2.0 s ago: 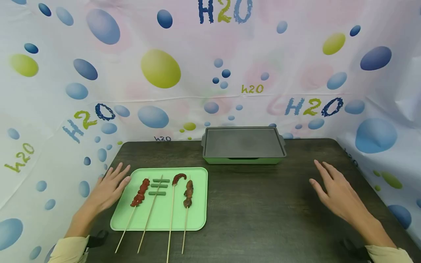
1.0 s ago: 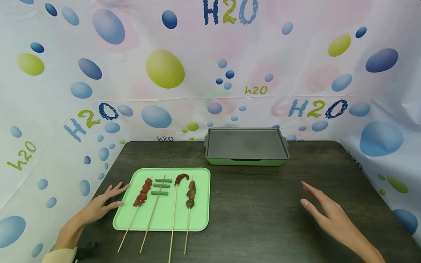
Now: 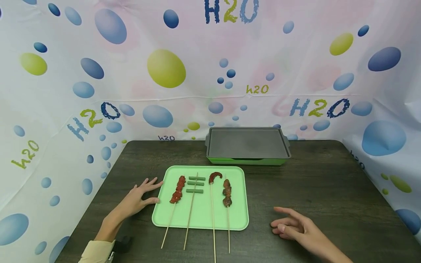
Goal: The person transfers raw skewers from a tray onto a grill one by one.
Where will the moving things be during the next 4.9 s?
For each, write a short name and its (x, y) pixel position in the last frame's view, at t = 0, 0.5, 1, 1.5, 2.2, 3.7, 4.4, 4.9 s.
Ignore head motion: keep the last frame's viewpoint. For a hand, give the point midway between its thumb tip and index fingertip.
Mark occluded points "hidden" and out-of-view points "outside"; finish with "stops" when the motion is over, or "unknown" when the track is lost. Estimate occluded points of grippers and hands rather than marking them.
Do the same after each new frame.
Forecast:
light green tray: (201, 197) (218, 196) (232, 196) (243, 195) stops
brown meat skewer: (228, 199) (244, 198) (258, 198) (269, 197) (271, 198) (243, 172) (227, 149) (222, 145)
curled octopus tentacle skewer: (212, 195) (227, 195) (240, 194) (251, 193) (247, 192) stops
green bean skewer: (195, 191) (210, 190) (223, 190) (233, 189) stops
red meat skewer: (176, 197) (192, 196) (206, 196) (216, 195) stops
left hand: (160, 192) (176, 191) (189, 191) (199, 190) (202, 189) (202, 186) unknown
right hand: (277, 216) (265, 226) (265, 228) (273, 226) (276, 226) (247, 196) (229, 171) (223, 163)

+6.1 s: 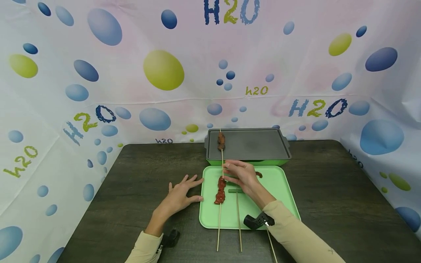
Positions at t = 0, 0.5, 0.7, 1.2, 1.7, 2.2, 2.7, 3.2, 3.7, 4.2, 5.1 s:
curled octopus tentacle skewer: (259, 175) (259, 175) (259, 175) (259, 175) (259, 175) (259, 175) (259, 175) (255, 195) (258, 194) (259, 183) (243, 155)
right hand: (226, 163) (240, 170) (249, 179) (268, 198) (279, 218) (279, 233) (271, 231) (264, 231) (267, 233) (267, 224) (248, 187)

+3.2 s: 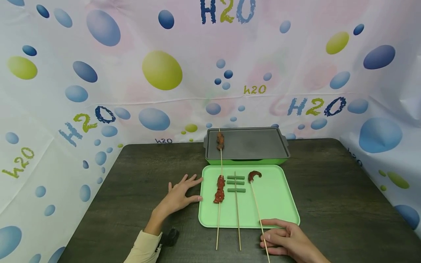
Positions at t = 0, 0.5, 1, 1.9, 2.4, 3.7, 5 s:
curled octopus tentacle skewer: (254, 194) (257, 194) (259, 183) (241, 154) (237, 146) stops
right hand: (262, 230) (266, 232) (265, 223) (247, 186) (242, 172) (245, 170) (261, 209)

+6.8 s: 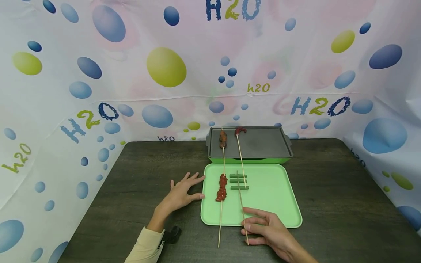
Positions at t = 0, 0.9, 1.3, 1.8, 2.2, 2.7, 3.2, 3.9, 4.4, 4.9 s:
green bean skewer: (239, 188) (261, 182) (268, 171) (267, 154) (263, 146) (261, 139) stops
right hand: (244, 217) (265, 214) (272, 205) (273, 187) (270, 174) (267, 162) (266, 161) (269, 161) (278, 174) (276, 197)

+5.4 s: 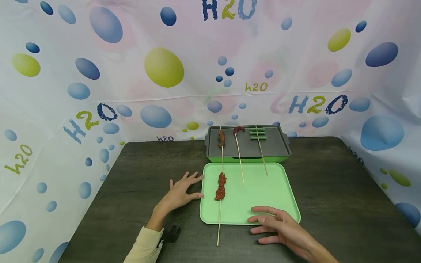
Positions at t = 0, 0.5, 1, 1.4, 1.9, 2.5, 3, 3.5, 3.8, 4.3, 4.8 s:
red meat skewer: (220, 194) (220, 194) (220, 194) (221, 193) (225, 193) (232, 188) (235, 182) (248, 173) (260, 166) (276, 155) (278, 146)
right hand: (255, 214) (236, 216) (224, 214) (222, 213) (225, 213) (233, 212) (239, 210) (250, 201) (263, 193) (280, 182) (284, 166)

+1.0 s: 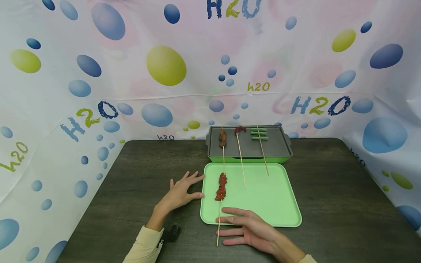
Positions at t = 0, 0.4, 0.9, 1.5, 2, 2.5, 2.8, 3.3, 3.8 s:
red meat skewer: (221, 194) (222, 193) (226, 193) (233, 189) (237, 182) (249, 174) (261, 166) (278, 156) (280, 147)
right hand: (225, 215) (223, 213) (226, 213) (234, 213) (240, 211) (252, 201) (265, 194) (282, 183) (286, 167)

